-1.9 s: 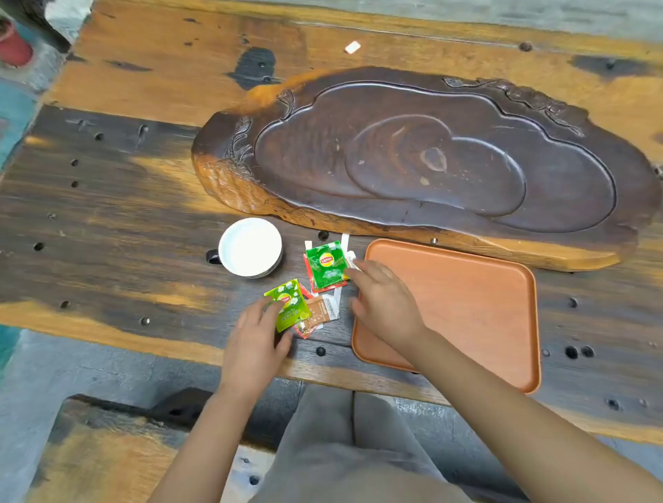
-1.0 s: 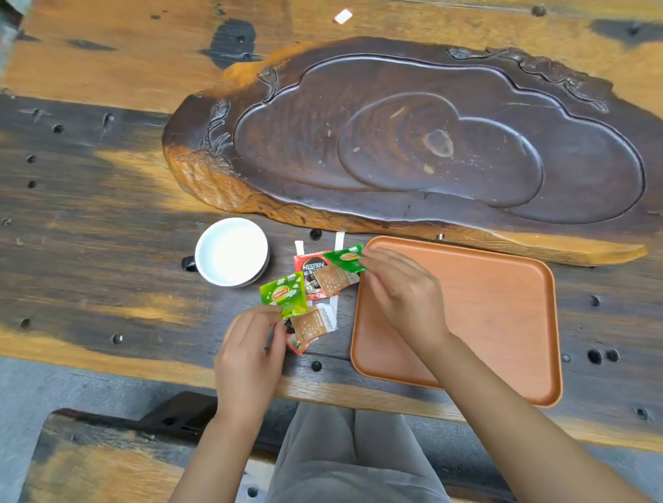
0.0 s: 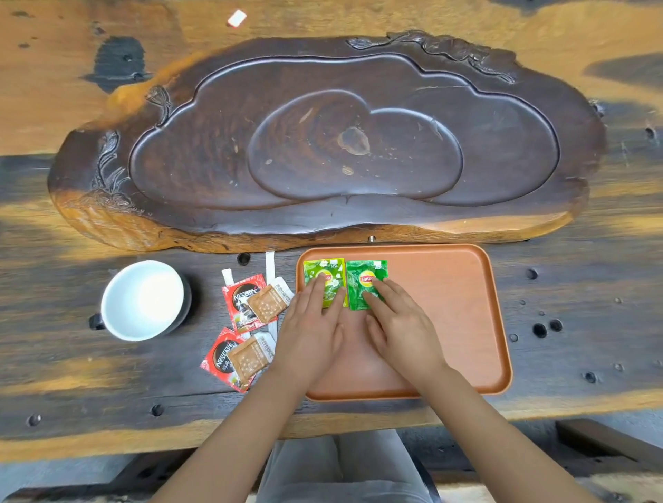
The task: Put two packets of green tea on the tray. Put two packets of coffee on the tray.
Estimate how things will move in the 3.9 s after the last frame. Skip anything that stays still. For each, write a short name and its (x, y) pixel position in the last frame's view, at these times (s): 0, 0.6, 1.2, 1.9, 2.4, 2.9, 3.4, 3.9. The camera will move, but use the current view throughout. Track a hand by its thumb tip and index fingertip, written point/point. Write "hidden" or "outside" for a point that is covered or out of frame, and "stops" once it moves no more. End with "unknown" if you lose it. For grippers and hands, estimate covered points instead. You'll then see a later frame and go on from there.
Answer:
red Nescafe coffee packet: (227, 358) (227, 358) (227, 358) (201, 362) (202, 348) (334, 341) (333, 338) (329, 330)
red Nescafe coffee packet: (245, 302) (245, 302) (245, 302) (229, 305) (312, 297) (386, 338) (379, 336) (375, 329)
left hand: (340, 317)/(343, 279) (344, 312)/(343, 273) (215, 375)/(197, 352) (198, 378)/(183, 375) (186, 347)/(179, 340) (310, 343)/(298, 310) (330, 373)/(341, 339) (334, 359)/(338, 326)
right hand: (375, 319)/(370, 296) (375, 306)/(371, 283) (276, 319)/(272, 291) (237, 291)/(221, 282) (328, 288)/(321, 280) (405, 324)/(404, 298) (383, 363)/(382, 331) (379, 353)/(372, 326)

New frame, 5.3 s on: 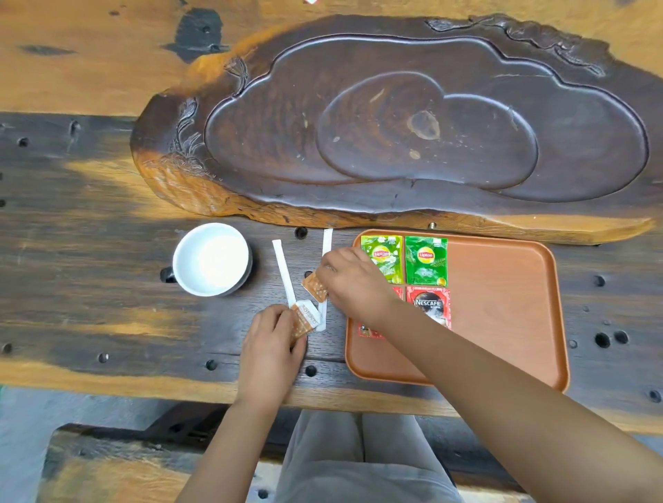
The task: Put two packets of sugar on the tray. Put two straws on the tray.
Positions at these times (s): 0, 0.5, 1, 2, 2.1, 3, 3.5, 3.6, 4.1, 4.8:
brown sugar packet: (302, 318) (295, 317) (294, 322) (384, 358) (384, 358) (376, 359) stops
brown sugar packet: (316, 285) (343, 303) (410, 335) (433, 363) (434, 362) (441, 358) stops
white paper-wrapped straw: (288, 283) (288, 283) (288, 283) (288, 283) (288, 283) (288, 283) (287, 283) (287, 282) (302, 287) (482, 312)
white paper-wrapped straw: (325, 272) (325, 272) (325, 272) (325, 272) (325, 272) (325, 272) (321, 278) (321, 277) (358, 271) (524, 314)
left hand: (299, 343)/(294, 326) (291, 343)/(290, 335) (285, 342)/(288, 339) (391, 407)/(395, 374) (388, 405)/(395, 374) (314, 330)/(311, 306) (296, 306)/(284, 300) (292, 305)/(285, 303) (302, 301)/(309, 300) (473, 326)/(485, 332)
right hand: (345, 280)/(326, 272) (356, 312)/(359, 309) (418, 350)/(426, 350) (438, 388)/(427, 372) (439, 387)/(427, 371) (373, 325)/(370, 310) (318, 280)/(326, 278) (326, 279)/(328, 277) (360, 284)/(366, 293) (522, 321)/(528, 329)

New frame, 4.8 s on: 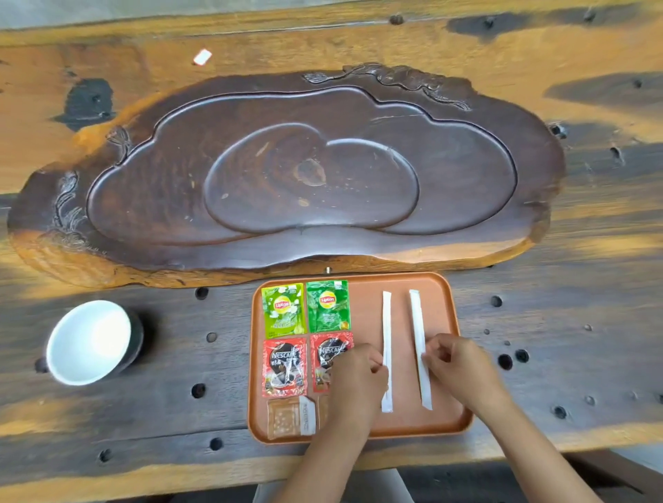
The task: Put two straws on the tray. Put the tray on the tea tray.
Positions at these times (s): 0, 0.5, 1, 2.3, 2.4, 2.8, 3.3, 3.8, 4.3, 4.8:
white paper-wrapped straw: (386, 351) (386, 346) (384, 351) (321, 167) stops
white paper-wrapped straw: (421, 349) (425, 349) (418, 355) (350, 163) stops
orange plastic tray: (358, 357) (358, 357) (358, 357) (358, 357) (358, 357) (358, 358) (330, 338) (300, 189) (295, 170) (296, 168)
left hand: (377, 367)/(386, 374) (398, 375)/(393, 320) (398, 389)/(392, 319) (246, 368)/(236, 342) (241, 368)/(231, 345) (246, 379)/(262, 363) (194, 367)/(204, 341) (170, 210)/(181, 186) (188, 186)/(199, 171) (194, 182)/(205, 167)
right hand: (426, 354)/(426, 365) (440, 355)/(432, 319) (415, 380)/(412, 333) (447, 351)/(459, 314) (448, 351)/(461, 316) (468, 364)/(453, 322) (458, 337)/(442, 293) (422, 190)/(411, 157) (397, 170)/(385, 142) (396, 168)/(384, 141)

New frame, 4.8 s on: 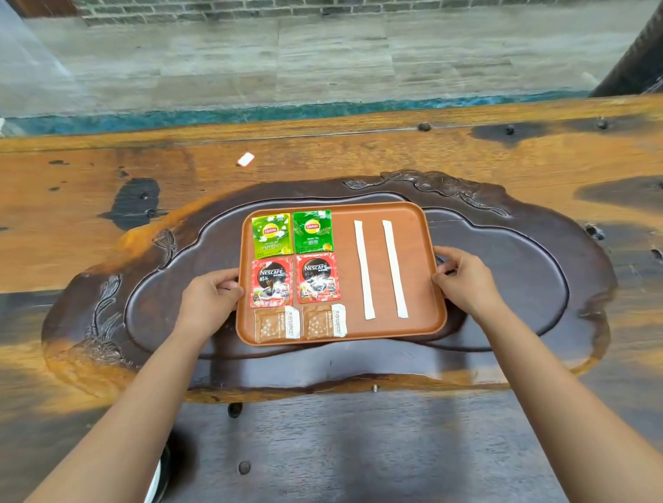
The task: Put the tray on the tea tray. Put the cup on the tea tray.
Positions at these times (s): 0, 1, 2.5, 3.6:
dark cup with white interior: (156, 477) (156, 477) (122, 415) (195, 274)
left hand: (236, 287)/(247, 271) (211, 420)/(219, 407) (63, 451)/(68, 458) (150, 281)/(150, 285)
right hand: (441, 274)/(426, 247) (395, 384)/(385, 365) (293, 478)/(283, 425) (294, 480)/(282, 424)

